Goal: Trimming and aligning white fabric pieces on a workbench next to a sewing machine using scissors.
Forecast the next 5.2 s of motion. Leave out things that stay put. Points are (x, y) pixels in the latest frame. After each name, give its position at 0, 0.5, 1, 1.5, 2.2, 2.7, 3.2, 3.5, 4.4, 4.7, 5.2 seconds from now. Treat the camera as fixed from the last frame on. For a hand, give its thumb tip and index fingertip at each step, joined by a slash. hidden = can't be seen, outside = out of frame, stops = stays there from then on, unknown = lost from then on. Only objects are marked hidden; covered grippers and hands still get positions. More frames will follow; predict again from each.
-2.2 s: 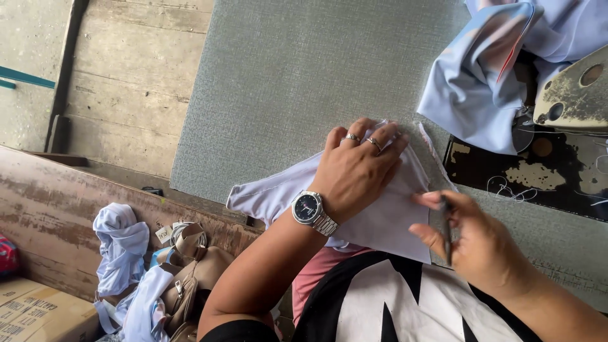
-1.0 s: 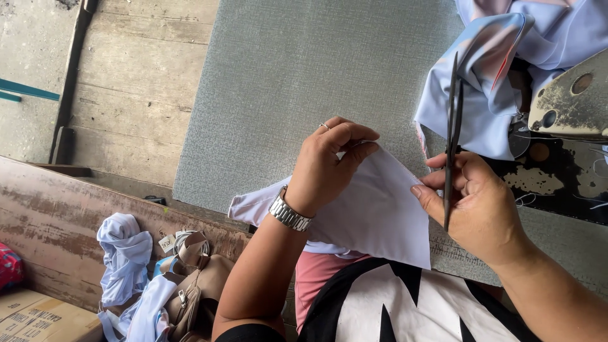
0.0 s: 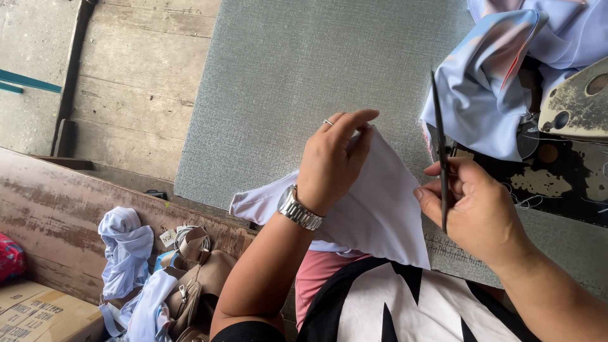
black metal scissors: (442, 150) (435, 147) (485, 247) (459, 241) (462, 240) (450, 220) (442, 208) (440, 199) (432, 183) (428, 175) (422, 214)
left hand: (366, 133)/(374, 113) (399, 166)/(400, 155) (385, 179)/(384, 154) (377, 179)/(379, 158) (374, 176)/(375, 155) (371, 174)/(375, 156) (371, 173)/(374, 157) (370, 174)/(375, 156) (371, 173)/(375, 158) (372, 174)/(376, 159) (388, 179)/(393, 155)
right hand: (419, 198)/(429, 175) (423, 191)/(436, 172) (483, 298)/(484, 284) (457, 290)/(464, 284) (458, 293)/(470, 288) (451, 274)/(457, 266) (438, 257)/(444, 247) (440, 254)/(452, 248) (433, 234)/(445, 227) (427, 222)/(445, 220) (434, 233)/(432, 188)

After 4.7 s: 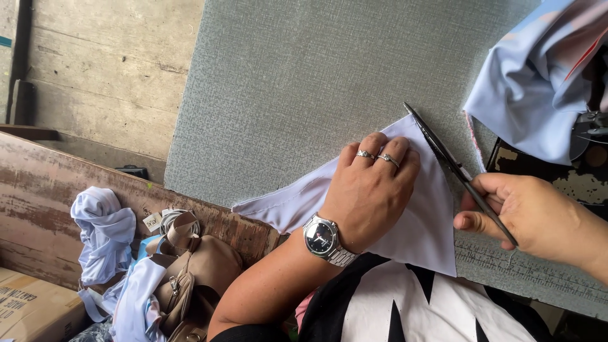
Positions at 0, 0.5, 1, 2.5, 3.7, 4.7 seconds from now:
black metal scissors: (457, 170) (456, 217) (455, 213) (533, 256) (547, 295) (523, 286)
small white fabric piece: (389, 199) (388, 209) (394, 221) hidden hidden hidden
large white fabric piece: hidden hidden hidden (332, 135) (343, 120) (334, 125)
short thin fabric strip: (476, 149) (478, 153) (560, 311) hidden hidden hidden
short thin fabric strip: (447, 152) (457, 144) (478, 145) hidden hidden hidden
left hand: (408, 173)/(414, 155) (427, 179)/(434, 151) (434, 211)/(441, 178) (368, 13)/outside (476, 238)/(492, 213) (487, 274)/(511, 246)
right hand: (453, 222)/(472, 220) (466, 238)/(473, 190) (451, 250)/(472, 200) (495, 289)/(510, 249) outside/(544, 335) (533, 341)/(524, 325)

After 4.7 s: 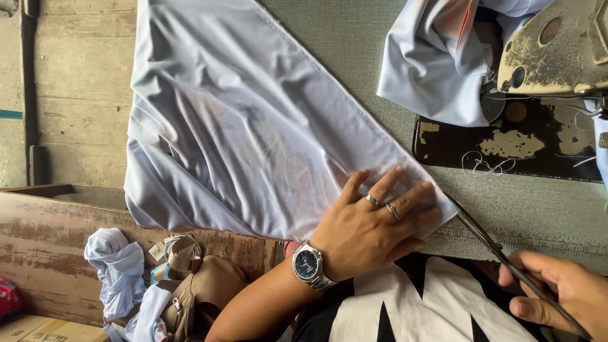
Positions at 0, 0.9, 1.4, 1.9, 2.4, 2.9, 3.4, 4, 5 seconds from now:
black metal scissors: (496, 250) (492, 245) (484, 229) (467, 211) (449, 190) (430, 166) (413, 151) (396, 128) (366, 95)
left hand: (424, 242)/(440, 212) (424, 235)/(419, 207) (419, 235)/(413, 207) (418, 237)/(413, 207) (415, 241)/(412, 212) (415, 241)/(413, 212) (412, 242)/(411, 219) (409, 231)/(410, 220) (408, 231)/(408, 229)
right hand: (509, 303)/(506, 289) (489, 302)/(514, 291) (482, 282)/(506, 275) (465, 264)/(487, 254) (447, 242)/(464, 232) (426, 214)/(445, 208) (410, 191)/(426, 190) (393, 170)/(413, 170) (360, 137)/(388, 138)

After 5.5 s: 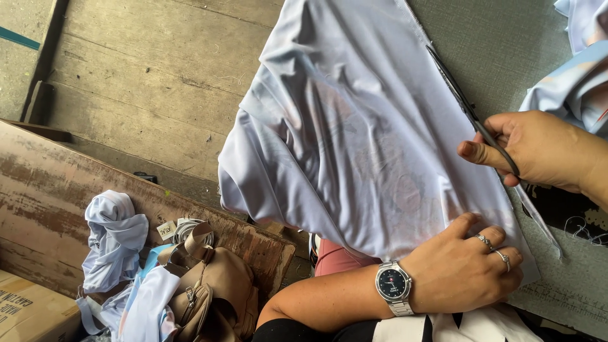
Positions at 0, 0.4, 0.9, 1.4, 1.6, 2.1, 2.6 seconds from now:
black metal scissors: (474, 121) (457, 89) (443, 63) (434, 47) (430, 38) (423, 25) (420, 20)
right hand: (453, 148)/(482, 159) (439, 117)/(467, 131) (423, 89)/(453, 104) (415, 76)/(458, 90) (411, 68)/(451, 83) (401, 52)/(446, 64) (398, 50)/(443, 60)

